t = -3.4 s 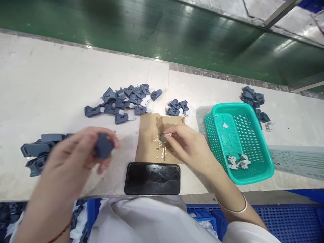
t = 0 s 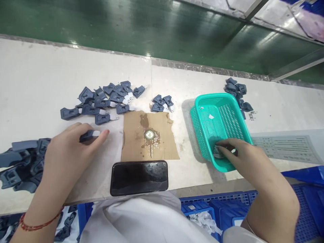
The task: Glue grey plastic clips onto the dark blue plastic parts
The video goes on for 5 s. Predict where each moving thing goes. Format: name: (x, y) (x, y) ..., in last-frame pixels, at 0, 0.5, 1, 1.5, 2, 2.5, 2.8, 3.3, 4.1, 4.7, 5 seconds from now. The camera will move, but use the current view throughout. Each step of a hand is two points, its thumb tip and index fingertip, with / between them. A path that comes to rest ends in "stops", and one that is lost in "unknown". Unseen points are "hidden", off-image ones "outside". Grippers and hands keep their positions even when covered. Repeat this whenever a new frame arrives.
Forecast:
dark blue plastic part: (87, 136) (85, 126) stops
grey plastic clip: (96, 134) (102, 126) stops
dark blue plastic part: hidden hidden hidden (68, 152) (111, 148) (121, 148) (124, 144) (126, 150) stops
grey plastic clip: hidden hidden (181, 129) (154, 125) (156, 127) (150, 136) (153, 132) (145, 138) (134, 146) (138, 147) (137, 146)
left hand: (103, 134)/(94, 139) (93, 133)/(85, 121) (65, 153)/(63, 138) (75, 156)/(71, 142) (115, 145)/(109, 141) (129, 146)/(116, 148) (128, 145)/(132, 139) (136, 150)/(130, 145) (138, 151)/(132, 148) (135, 153)/(134, 149) (133, 153)/(134, 149)
right hand: (219, 147)/(215, 148) (217, 147)/(217, 148) (175, 137)/(175, 128) (153, 129)/(147, 123) (156, 129)/(151, 128) (151, 139)/(145, 137) (153, 135)/(149, 133) (144, 140)/(144, 136) (136, 147)/(132, 149) (139, 149)/(140, 151) (136, 147)/(134, 147)

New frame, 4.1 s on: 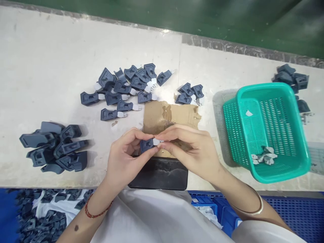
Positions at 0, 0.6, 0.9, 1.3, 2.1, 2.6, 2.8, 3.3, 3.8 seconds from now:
dark blue plastic part: (147, 144) (149, 145) (148, 145) (112, 121) stops
grey plastic clip: (157, 142) (162, 143) (163, 143) (125, 118) (120, 116) stops
dark blue plastic part: hidden hidden hidden hidden (61, 140) (100, 139) (126, 141) (138, 142) (147, 142)
grey plastic clip: hidden hidden hidden hidden hidden (172, 129) (174, 129) (181, 127) (174, 134)
left hand: (159, 146)/(153, 143) (155, 148)/(154, 143) (154, 148)/(155, 143) (118, 123)/(115, 111) (81, 137)/(74, 130) (95, 133)/(106, 124) (133, 139)/(136, 133) (149, 143)/(148, 134) (152, 145)/(155, 135)
right hand: (159, 143)/(155, 145) (163, 145)/(165, 148) (159, 143)/(157, 143) (254, 149)/(249, 147) (228, 131)/(229, 130) (173, 129)/(171, 135) (169, 132)/(168, 137) (181, 119)/(180, 126) (172, 132)/(172, 132)

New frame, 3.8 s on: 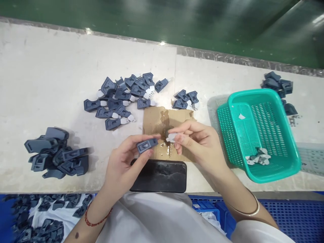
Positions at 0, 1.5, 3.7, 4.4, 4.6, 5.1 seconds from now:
dark blue plastic part: (147, 145) (149, 152) (114, 132) stops
grey plastic clip: (172, 138) (159, 148) (125, 127) stops
dark blue plastic part: hidden hidden (46, 130) (142, 147) (147, 145) (155, 147)
grey plastic clip: hidden hidden (171, 128) (169, 135) (176, 133) (167, 141)
left hand: (151, 148)/(154, 138) (154, 153)/(155, 147) (62, 133)/(65, 118) (145, 148)/(155, 139) (150, 147)/(159, 138) (154, 147)/(164, 150)
right hand: (169, 135)/(169, 135) (157, 148)/(161, 151) (169, 124)/(183, 135) (167, 128)/(179, 139) (172, 121)/(183, 133) (159, 137)/(171, 142)

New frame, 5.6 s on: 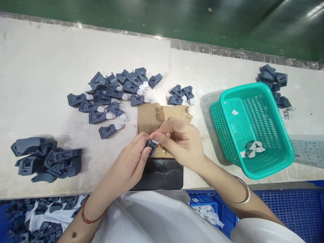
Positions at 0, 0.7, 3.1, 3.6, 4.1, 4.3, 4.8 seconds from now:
dark blue plastic part: (151, 146) (150, 146) (114, 131) stops
grey plastic clip: (155, 141) (154, 143) (122, 120) stops
dark blue plastic part: hidden hidden (104, 169) (144, 144) (149, 138) (148, 140) (146, 141)
grey plastic clip: hidden hidden (176, 119) (165, 133) (171, 128) (170, 131) (156, 135)
left hand: (150, 147)/(156, 151) (151, 145)/(150, 158) (98, 153)/(97, 158) (148, 147)/(151, 139) (148, 145)/(155, 131) (150, 143)/(150, 140) (149, 143)/(145, 145)
right hand: (146, 136)/(161, 143) (152, 137)/(158, 148) (177, 118)/(175, 115) (166, 134)/(161, 134) (168, 128)/(169, 126) (167, 129)/(171, 129) (154, 137)/(156, 137)

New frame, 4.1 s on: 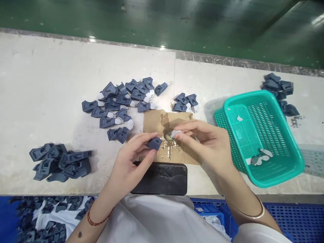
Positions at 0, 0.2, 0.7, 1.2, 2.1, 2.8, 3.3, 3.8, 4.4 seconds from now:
dark blue plastic part: (154, 143) (154, 144) (151, 146) (151, 146) (149, 150) (128, 123) (132, 125) stops
grey plastic clip: (176, 134) (175, 137) (162, 141) (158, 141) (159, 147) (141, 118) hidden hidden (140, 118)
left hand: (154, 149)/(161, 136) (155, 148)/(156, 145) (155, 148)/(151, 149) (154, 148)/(152, 149) (156, 151)/(156, 150) (135, 123)/(134, 116) (68, 136)/(62, 122) (80, 160)/(87, 152) (63, 147)/(63, 146)
right hand: (173, 134)/(174, 132) (173, 135)/(176, 135) (160, 142)/(162, 142) (158, 142)/(157, 143) (157, 148)/(156, 147) (267, 146)/(257, 138) (256, 153)/(256, 150) unknown

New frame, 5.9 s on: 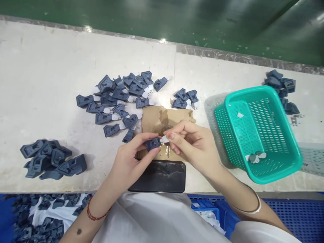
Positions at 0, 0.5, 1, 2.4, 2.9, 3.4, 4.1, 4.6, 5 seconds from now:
dark blue plastic part: (153, 144) (152, 144) (152, 149) (68, 124) stops
grey plastic clip: (165, 139) (161, 141) (163, 142) (80, 117) stops
dark blue plastic part: hidden hidden hidden hidden hidden hidden (144, 142) (152, 143) (150, 141)
grey plastic clip: hidden hidden hidden (248, 156) (257, 140) (223, 129) (179, 125) (186, 120) (176, 129)
left hand: (159, 148)/(158, 139) (157, 148)/(159, 141) (157, 150)/(160, 146) unknown
right hand: (166, 131)/(168, 140) (159, 139)/(161, 146) (161, 139)/(166, 146) (252, 153)/(248, 150) (252, 140)/(253, 136) (223, 125)/(210, 122) (179, 116)/(171, 129) (184, 114)/(177, 121) (174, 129)/(174, 128)

